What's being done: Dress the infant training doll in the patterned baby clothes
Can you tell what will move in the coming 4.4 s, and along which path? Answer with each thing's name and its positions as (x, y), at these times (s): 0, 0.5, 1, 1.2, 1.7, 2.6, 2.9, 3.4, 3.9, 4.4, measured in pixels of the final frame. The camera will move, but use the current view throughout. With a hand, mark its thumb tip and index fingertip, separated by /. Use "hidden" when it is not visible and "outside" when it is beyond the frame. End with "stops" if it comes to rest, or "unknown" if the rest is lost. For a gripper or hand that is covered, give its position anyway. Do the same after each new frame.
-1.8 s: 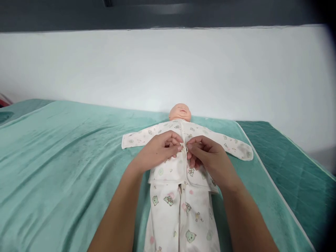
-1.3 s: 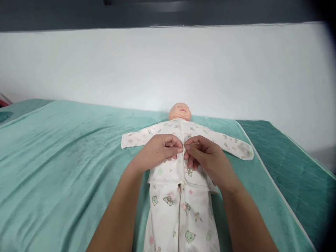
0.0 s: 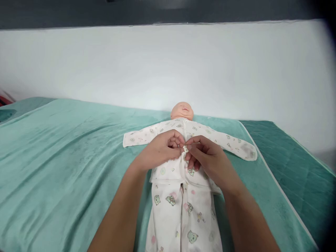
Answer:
left hand: (180, 153)/(185, 147) (187, 154)/(183, 151) (175, 131)/(180, 129) (177, 134)/(187, 128) (176, 134)/(186, 130) (177, 129)/(187, 118) (177, 129)/(186, 119) (178, 129)/(190, 126) (179, 129)/(191, 126) (178, 129)/(189, 129)
right hand: (189, 145)/(186, 146) (188, 146)/(186, 146) (202, 137)/(200, 135) (194, 140)/(192, 131) (193, 141)/(188, 136) (187, 135)/(187, 124) (185, 129)/(182, 122) (190, 129)/(185, 123) stops

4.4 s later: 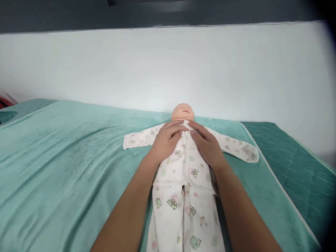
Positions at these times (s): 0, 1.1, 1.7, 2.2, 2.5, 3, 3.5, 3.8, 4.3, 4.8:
patterned baby shirt: (185, 151) (185, 151) (185, 151) (185, 151) (185, 151) (185, 152) (185, 153) (184, 153) (185, 152) (186, 164)
left hand: (179, 131)/(190, 131) (177, 132)/(187, 134) (175, 133)/(187, 132) (177, 133)/(188, 135) (177, 133)/(188, 135) (170, 129)/(177, 125) (134, 151)/(134, 136) (128, 149)/(129, 137) (125, 146)/(127, 137) (131, 203)/(140, 184)
right hand: (192, 131)/(188, 124) (192, 134)/(188, 125) (191, 134)/(188, 125) (191, 134)/(189, 125) (190, 135)/(189, 125) (193, 134)/(190, 125) (224, 157)/(232, 145) (238, 163)/(249, 154) (240, 163)/(247, 154) (238, 224)/(243, 198)

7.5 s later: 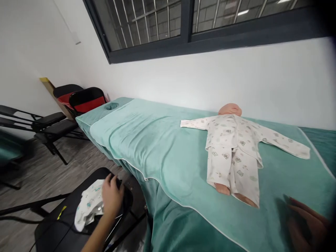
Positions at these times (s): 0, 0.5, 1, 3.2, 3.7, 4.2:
white garment with teal prints: (90, 203) (98, 200) hidden outside stops
left hand: (123, 182)/(119, 177) (99, 200)/(98, 192) unknown

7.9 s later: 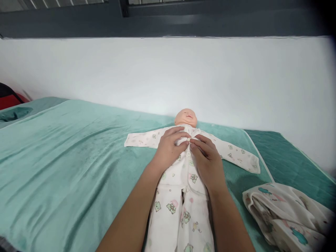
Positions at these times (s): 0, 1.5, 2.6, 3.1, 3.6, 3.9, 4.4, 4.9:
patterned baby shirt: (187, 157) (188, 157) (188, 157) (187, 156) (186, 155) (186, 156) (208, 154) (212, 164)
left hand: (187, 142)/(192, 137) (191, 155)/(190, 158) (188, 156)/(189, 155) (188, 157)/(187, 152) (182, 147)/(187, 140) (182, 143)/(182, 144) (157, 131)/(156, 127) (162, 131)/(161, 131)
right hand: (193, 145)/(189, 142) (193, 155)/(192, 156) (192, 154)/(193, 157) (186, 158)/(189, 154) (187, 155)/(191, 151) (192, 150)/(194, 153) (218, 144)/(220, 141) (206, 138)/(204, 134)

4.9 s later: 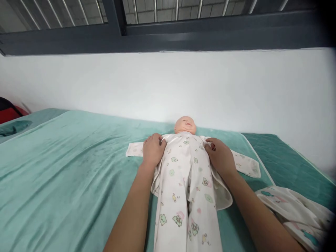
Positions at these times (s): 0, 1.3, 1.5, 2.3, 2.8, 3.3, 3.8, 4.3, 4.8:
infant training doll: (186, 174) (186, 174) (186, 174) (186, 175) (194, 176) (195, 179) (191, 176) (186, 173) (186, 172)
patterned baby shirt: (214, 172) (216, 171) (216, 171) (155, 167) (159, 165) (160, 168) (159, 172) (216, 169) (219, 167)
left hand: (163, 140)/(162, 139) (156, 148)/(164, 139) (155, 149)/(162, 140) (152, 144)/(156, 136) (147, 143)/(153, 140) (149, 144)/(148, 129) (161, 142)/(163, 140) (157, 146)/(162, 134) (207, 150)/(211, 149)
right hand: (207, 145)/(204, 141) (207, 142)/(205, 145) (207, 143)/(205, 143) (158, 147)/(157, 144) (170, 139)/(169, 137) (170, 138)/(169, 137) (194, 137)/(190, 133) (218, 146)/(213, 142) (221, 145)/(218, 145)

